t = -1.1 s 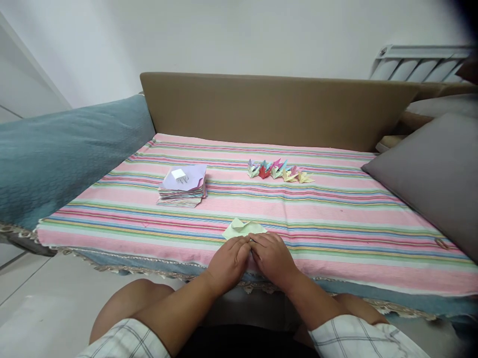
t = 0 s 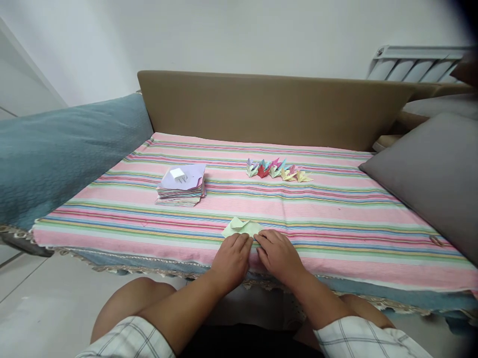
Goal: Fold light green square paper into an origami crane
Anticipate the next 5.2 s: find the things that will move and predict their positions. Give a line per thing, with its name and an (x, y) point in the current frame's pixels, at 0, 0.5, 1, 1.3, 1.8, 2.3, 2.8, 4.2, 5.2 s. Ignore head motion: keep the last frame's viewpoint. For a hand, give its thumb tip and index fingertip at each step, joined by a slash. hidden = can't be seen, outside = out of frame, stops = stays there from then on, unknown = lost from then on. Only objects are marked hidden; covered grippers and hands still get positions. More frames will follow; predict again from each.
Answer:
left hand: (245, 256)/(255, 239) (248, 255)/(254, 240) (248, 258)/(255, 241) (251, 250)/(254, 235) (237, 236)/(246, 231) (255, 259)/(246, 229) (237, 231)/(243, 227) (236, 233)/(237, 233) (233, 231)/(225, 235)
right hand: (260, 247)/(253, 237) (266, 243)/(264, 233) (264, 231)/(261, 220) (263, 230)/(260, 224) (263, 222)/(255, 217) (256, 221)/(247, 217) (257, 221)/(247, 212) (248, 231)/(246, 231) (241, 228)/(245, 229)

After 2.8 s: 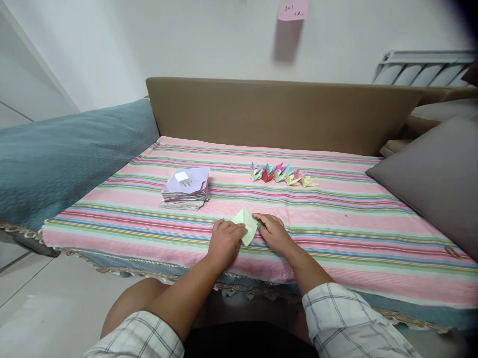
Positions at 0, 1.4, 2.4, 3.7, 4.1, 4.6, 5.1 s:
light green origami paper: (246, 226) (247, 231) (244, 230) (240, 230) stops
left hand: (241, 236)/(247, 232) (240, 239)/(241, 238) (237, 236)/(229, 240) (236, 238)/(230, 235) (231, 238)/(230, 235) (225, 241)/(225, 239) (227, 238)/(222, 240)
right hand: (261, 226)/(251, 216) (253, 236)/(250, 236) (245, 233)/(249, 234) (245, 234)/(242, 228) stops

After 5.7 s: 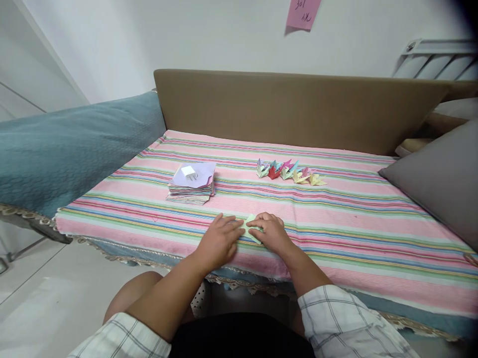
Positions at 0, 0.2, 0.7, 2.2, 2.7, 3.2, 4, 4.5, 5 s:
left hand: (233, 240)/(244, 232) (245, 261)/(251, 238) (251, 264)/(254, 237) unknown
right hand: (250, 229)/(246, 224) (250, 229)/(245, 224) (253, 227)/(251, 224) (267, 227)/(267, 227) (270, 227)/(261, 215) (253, 262)/(251, 229) (266, 246)/(264, 229) (246, 253)/(248, 222) (246, 251)/(249, 223)

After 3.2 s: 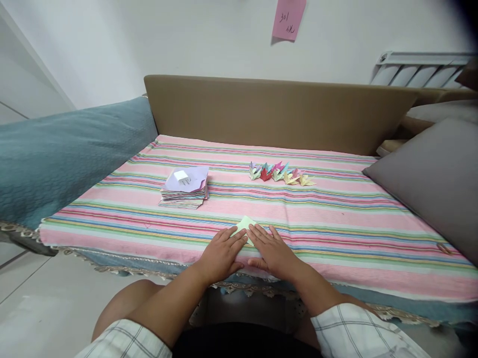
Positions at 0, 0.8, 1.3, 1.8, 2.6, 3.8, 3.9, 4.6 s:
left hand: (243, 265)/(249, 239) (240, 266)/(246, 243) (240, 266)/(246, 243) (240, 265)/(245, 243) (224, 264)/(229, 239) (257, 261)/(248, 229) (257, 262)/(248, 229) (248, 259)/(246, 226)
right hand: (247, 264)/(245, 232) (259, 248)/(258, 231) (241, 255)/(241, 225) (240, 254)/(243, 226) unknown

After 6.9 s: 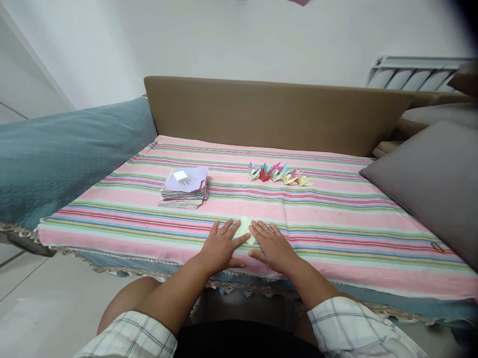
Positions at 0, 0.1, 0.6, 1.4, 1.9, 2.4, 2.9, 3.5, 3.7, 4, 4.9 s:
light green origami paper: (245, 230) (245, 230) (241, 230) (250, 235) (251, 230) (246, 229) (247, 230) (246, 225) (246, 224) (250, 213) (245, 231)
left hand: (243, 267)/(250, 235) (240, 267)/(248, 236) (221, 266)/(231, 237) (259, 261)/(254, 227) (258, 262)/(253, 228) (243, 262)/(239, 228) (240, 247)/(242, 224) (244, 243)/(247, 228) (244, 243)/(247, 227) (228, 217)/(227, 206) (243, 228)/(239, 213)
right hand: (248, 253)/(248, 227) (248, 253)/(248, 227) (249, 253)/(248, 227) (249, 252)/(248, 227) (251, 248)/(250, 227) (253, 251)/(252, 228) (253, 252)/(252, 227) (255, 240)/(245, 232) (253, 236)/(245, 229) (260, 220)/(254, 217) (258, 222)/(261, 217)

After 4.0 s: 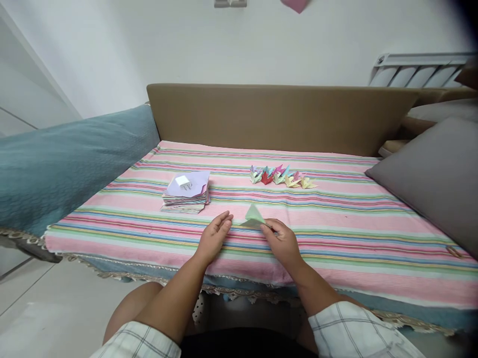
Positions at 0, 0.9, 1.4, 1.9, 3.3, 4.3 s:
light green origami paper: (252, 218) (248, 237) (246, 238) (242, 239) (250, 238) (248, 237)
left hand: (229, 222)/(229, 211) (245, 233)/(241, 217) (239, 233)/(240, 218) (234, 245)/(233, 233) (249, 243)/(251, 235) (247, 245)/(246, 243)
right hand: (262, 225)/(256, 222) (260, 227)/(263, 221) (256, 237)/(251, 236) (254, 240)/(250, 238) (257, 240)/(250, 234) (254, 244)/(252, 237)

